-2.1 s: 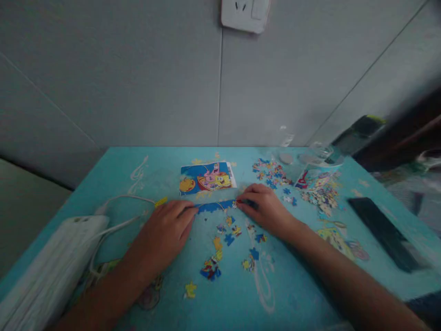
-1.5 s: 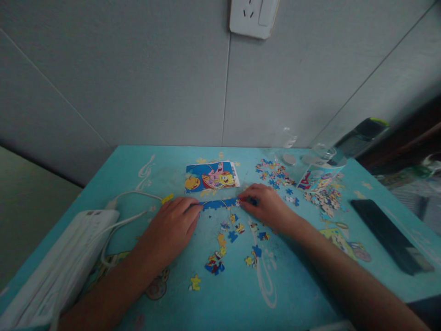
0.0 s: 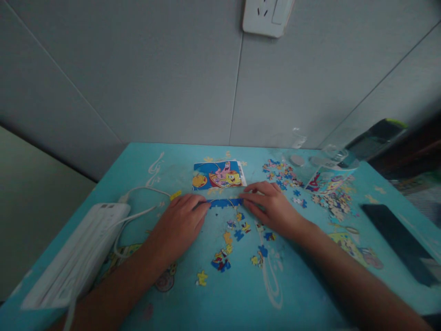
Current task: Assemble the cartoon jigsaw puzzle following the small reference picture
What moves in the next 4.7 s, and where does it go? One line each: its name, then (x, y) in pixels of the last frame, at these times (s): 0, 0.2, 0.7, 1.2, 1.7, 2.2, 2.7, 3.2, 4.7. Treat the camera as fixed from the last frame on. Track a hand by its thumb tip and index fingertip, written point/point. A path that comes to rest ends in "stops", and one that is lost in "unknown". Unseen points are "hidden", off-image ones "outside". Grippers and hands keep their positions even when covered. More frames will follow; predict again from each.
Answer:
left hand: (204, 212)/(211, 207) (203, 212)/(211, 208) (204, 213)/(211, 208) (205, 212)/(211, 208) (204, 213)/(211, 208) (204, 213)/(211, 208) (206, 214)/(213, 209) (240, 249)/(246, 241) (249, 221)/(250, 210)
right hand: (248, 204)/(238, 198) (251, 204)/(245, 200) (248, 206)/(243, 204) (250, 205)/(244, 193) (250, 202)/(247, 201) (247, 202)/(248, 202) (244, 205)/(242, 205) (242, 207)/(241, 204) (250, 202)/(245, 194)

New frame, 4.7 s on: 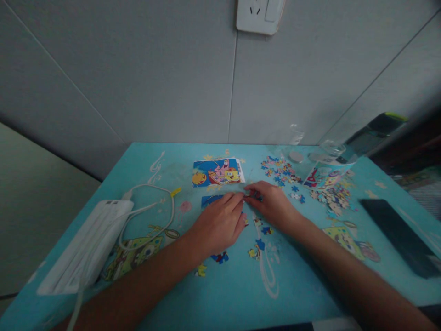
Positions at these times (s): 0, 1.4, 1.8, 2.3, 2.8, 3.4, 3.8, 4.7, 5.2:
pink puzzle piece: hidden hidden hidden hidden hidden (282, 225) (282, 225) (268, 196) (265, 193)
left hand: (247, 216)/(249, 206) (240, 205)/(246, 198) (253, 198)/(243, 206) (259, 193)/(244, 200) (236, 185)/(237, 185) (203, 205)/(210, 195) (205, 211)/(213, 202) (209, 214)/(217, 209) (211, 215)/(218, 210)
right hand: (249, 198)/(244, 191) (246, 242)/(245, 245) (251, 230)/(245, 231) (251, 226)/(245, 225) (251, 226)/(245, 226) (279, 190)/(273, 188) (280, 208)/(278, 211) (271, 199)/(265, 193) (270, 198)/(262, 192)

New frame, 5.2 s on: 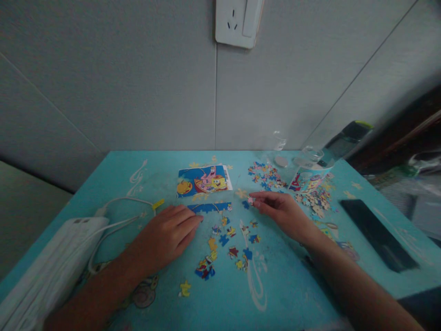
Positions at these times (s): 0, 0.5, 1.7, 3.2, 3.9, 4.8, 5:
pink puzzle piece: (251, 200) (254, 203) (265, 231) hidden hidden (264, 242) (264, 242)
left hand: (196, 226)/(203, 220) (195, 227)/(203, 221) (195, 227)/(202, 222) (193, 227)/(201, 218) (192, 223)/(196, 210) stops
right hand: (255, 204)/(248, 198) (257, 204)/(253, 201) (266, 228)/(258, 226) (253, 231)/(250, 234) (251, 219)/(243, 208) stops

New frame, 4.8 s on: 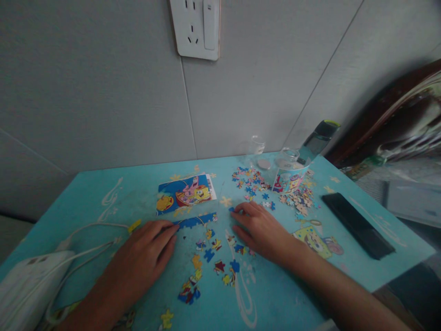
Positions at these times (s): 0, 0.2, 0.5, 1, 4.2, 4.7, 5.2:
clear plastic bag with cartoon print: (290, 177) (290, 177) (290, 177) (290, 177) (290, 177) (295, 171) (299, 176)
right hand: (236, 227)/(231, 220) (236, 227)/(231, 220) (236, 227)/(231, 220) (235, 221)/(230, 212) (297, 178)/(283, 174) (302, 178)/(301, 157) (319, 175)/(309, 175)

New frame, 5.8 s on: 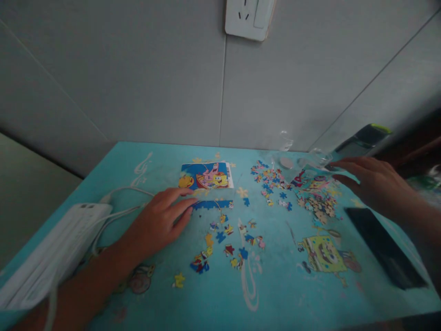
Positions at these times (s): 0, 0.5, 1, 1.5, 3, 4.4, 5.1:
left hand: (189, 210)/(198, 201) (184, 206)/(193, 201) (186, 212)/(200, 205) (185, 213)/(200, 208) (195, 261)/(186, 249) (185, 235)/(184, 246) (184, 233)/(176, 249)
right hand: (336, 177)/(331, 167) (268, 198)/(260, 195) (251, 209)/(241, 203) (252, 210)/(244, 205) (253, 209)/(244, 206) (263, 246)/(257, 238) (260, 238)/(256, 239)

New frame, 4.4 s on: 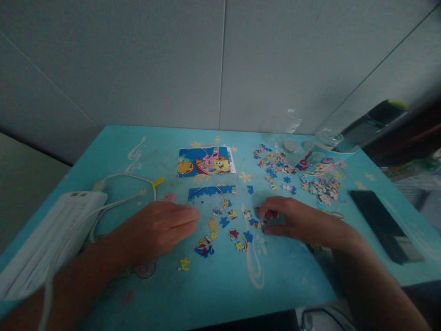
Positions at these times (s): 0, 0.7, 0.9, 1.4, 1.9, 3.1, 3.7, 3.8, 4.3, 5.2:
pink puzzle piece: (265, 226) (265, 226) (265, 226) (265, 236) stops
left hand: (187, 221)/(187, 231) (186, 219)/(179, 235) (187, 220)/(179, 235) (186, 220)/(180, 235) (186, 220)/(181, 234) (186, 222)/(181, 234) (188, 221)/(181, 233) (188, 221)/(182, 232) (195, 217)/(200, 216) (192, 233)/(199, 229)
right hand: (267, 229)/(261, 222) (265, 222)/(260, 223) (264, 221)/(258, 220) (267, 231)/(260, 231) (265, 232)/(258, 232) (264, 191)/(262, 193) (264, 192)/(262, 194) (262, 193)/(261, 195) stops

